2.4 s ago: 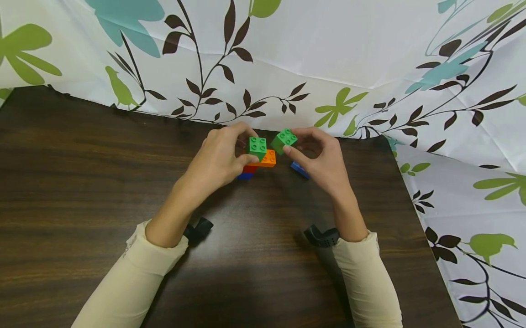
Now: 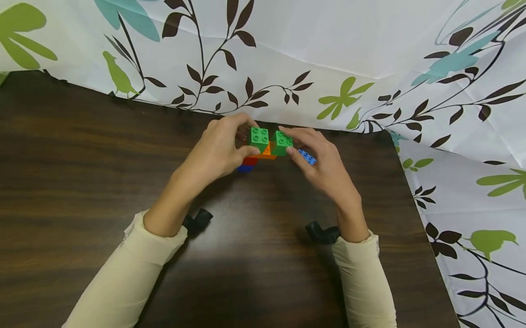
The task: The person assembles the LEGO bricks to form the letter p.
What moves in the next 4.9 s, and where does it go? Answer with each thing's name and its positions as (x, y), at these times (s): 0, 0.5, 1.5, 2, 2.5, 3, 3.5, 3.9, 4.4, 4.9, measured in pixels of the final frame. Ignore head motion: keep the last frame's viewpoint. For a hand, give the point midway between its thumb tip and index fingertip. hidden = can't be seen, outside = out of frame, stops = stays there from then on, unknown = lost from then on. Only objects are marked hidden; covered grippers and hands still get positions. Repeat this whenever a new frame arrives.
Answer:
light blue rectangular LEGO brick: (306, 159) (306, 159) (306, 159) (306, 159) (305, 159) (308, 155) (311, 152) (313, 147) (316, 139) (313, 129)
right hand: (282, 141) (294, 143) (310, 158) (310, 161) (309, 161) (310, 156) (314, 153) (318, 148) (323, 139) (323, 129)

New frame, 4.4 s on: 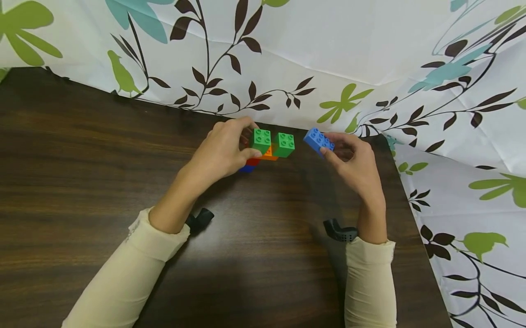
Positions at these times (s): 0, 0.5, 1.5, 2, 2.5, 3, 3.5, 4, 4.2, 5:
light blue rectangular LEGO brick: (319, 142) (317, 133) (299, 126) (285, 128) (276, 131) stops
right hand: (323, 142) (323, 132) (305, 125) (290, 127) (277, 131) (275, 133) (276, 134) (275, 134) (275, 133) (287, 141)

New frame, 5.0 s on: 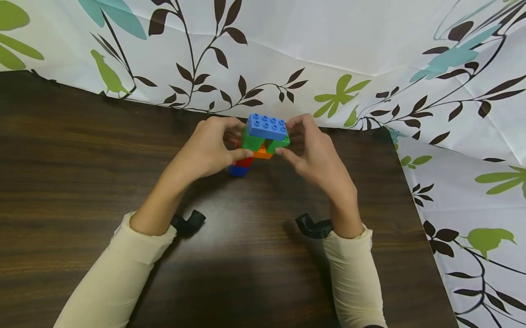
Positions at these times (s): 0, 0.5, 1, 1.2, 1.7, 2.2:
multicolored LEGO brick stack: (254, 151) (249, 143) (250, 143) (247, 147) (246, 154) (244, 159)
green square LEGO brick: (278, 144) (272, 130) (271, 128) (268, 132) (263, 139) (260, 144)
light blue rectangular LEGO brick: (267, 127) (259, 109) (258, 108) (254, 113) (250, 124) (246, 132)
left hand: (247, 143) (238, 127) (238, 128) (239, 133) (236, 144) (234, 151)
right hand: (280, 139) (274, 129) (270, 129) (268, 130) (263, 139) (259, 145)

